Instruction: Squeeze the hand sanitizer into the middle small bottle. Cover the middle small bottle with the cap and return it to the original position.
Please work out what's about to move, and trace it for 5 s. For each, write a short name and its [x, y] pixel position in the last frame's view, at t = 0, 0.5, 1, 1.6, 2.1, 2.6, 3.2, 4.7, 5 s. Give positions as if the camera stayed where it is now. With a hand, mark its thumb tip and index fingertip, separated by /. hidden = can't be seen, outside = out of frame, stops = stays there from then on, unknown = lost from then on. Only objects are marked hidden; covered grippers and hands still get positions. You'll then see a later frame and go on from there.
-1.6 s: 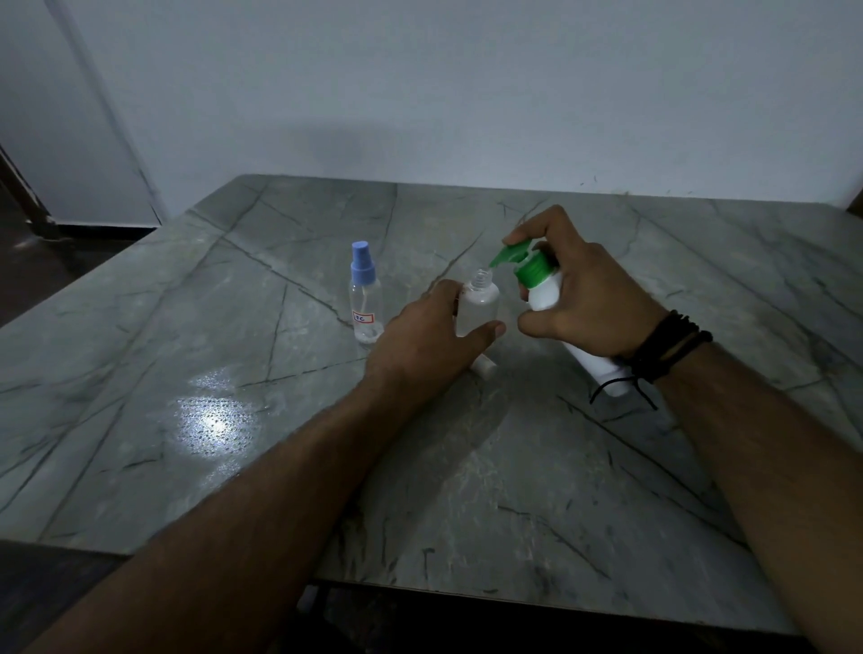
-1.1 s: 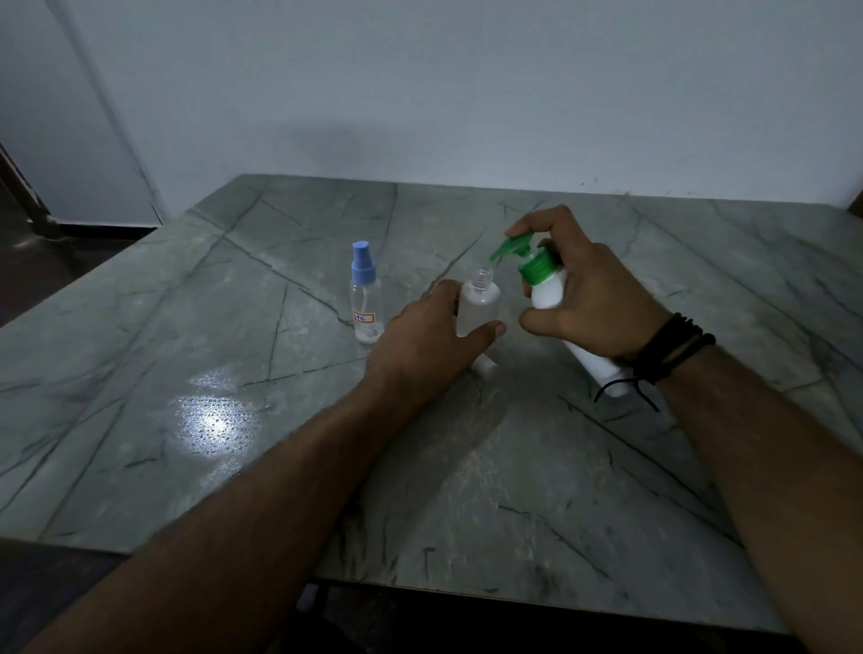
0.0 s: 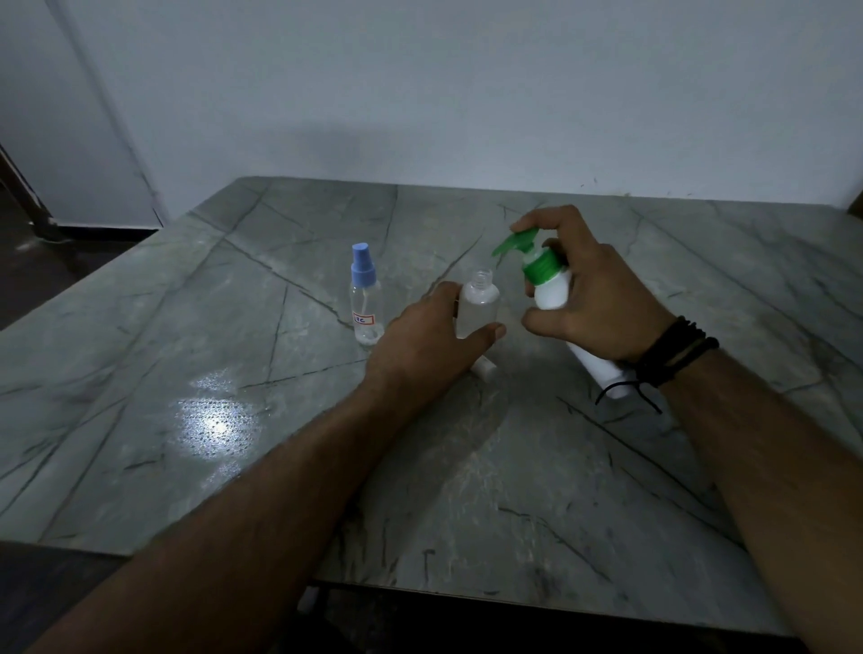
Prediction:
white sanitizer bottle with green pump: [570, 314] [579, 278] [579, 272] [583, 275] [595, 271] stops
white spray cap: [484, 367] [484, 367] [484, 367] [484, 367] [475, 357] [481, 362] [418, 204] [478, 248] [481, 253]
left hand: [503, 325]/[468, 292] [504, 324]/[469, 291] [503, 324]/[467, 291] [511, 331]/[452, 276] [464, 350]/[463, 329] [483, 376]/[484, 337] [436, 209]/[421, 200] [498, 273]/[498, 242] [518, 262]/[457, 261]
right hand: [522, 315]/[518, 232] [549, 257]/[571, 202] [556, 259]/[574, 202] [562, 261]/[601, 198] [637, 229]/[688, 188] [486, 313]/[507, 253] [466, 309]/[504, 258] [462, 309]/[485, 275] [460, 310]/[486, 277]

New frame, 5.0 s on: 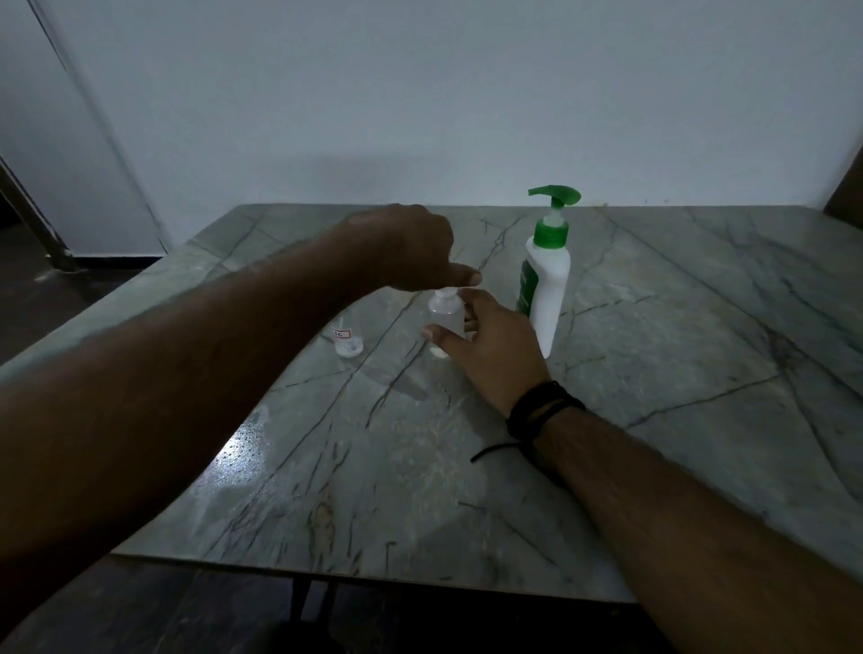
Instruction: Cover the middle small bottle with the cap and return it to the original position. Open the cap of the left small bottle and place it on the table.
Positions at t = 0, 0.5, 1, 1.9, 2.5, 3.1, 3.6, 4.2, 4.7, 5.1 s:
small clear bottle: [446, 321] [444, 322] [445, 323] [445, 311] [447, 249] stops
white spray cap: [444, 268] [448, 276] [448, 270] [445, 269] [447, 218] [441, 213] stops
small spray bottle with blue cap: [347, 330] [347, 330] [347, 330] [347, 330] [347, 330] [347, 330] [347, 330] [380, 306] [436, 308] [431, 309]
left hand: [478, 275]/[423, 277] [446, 286]/[456, 281] [470, 300]/[445, 276] [461, 316]/[438, 290] [462, 266]/[432, 248] [474, 269]/[431, 240] [455, 297]/[433, 258] [386, 284]/[378, 263] [442, 298]/[444, 284] [458, 296]/[455, 301]
right hand: [426, 322]/[453, 290] [422, 324]/[450, 293] [425, 323]/[451, 302] [439, 337]/[464, 278] [459, 335]/[460, 330] [459, 330]/[462, 328] [468, 325]/[473, 327] [435, 333]/[441, 305] [418, 340]/[434, 317] [414, 340]/[428, 293]

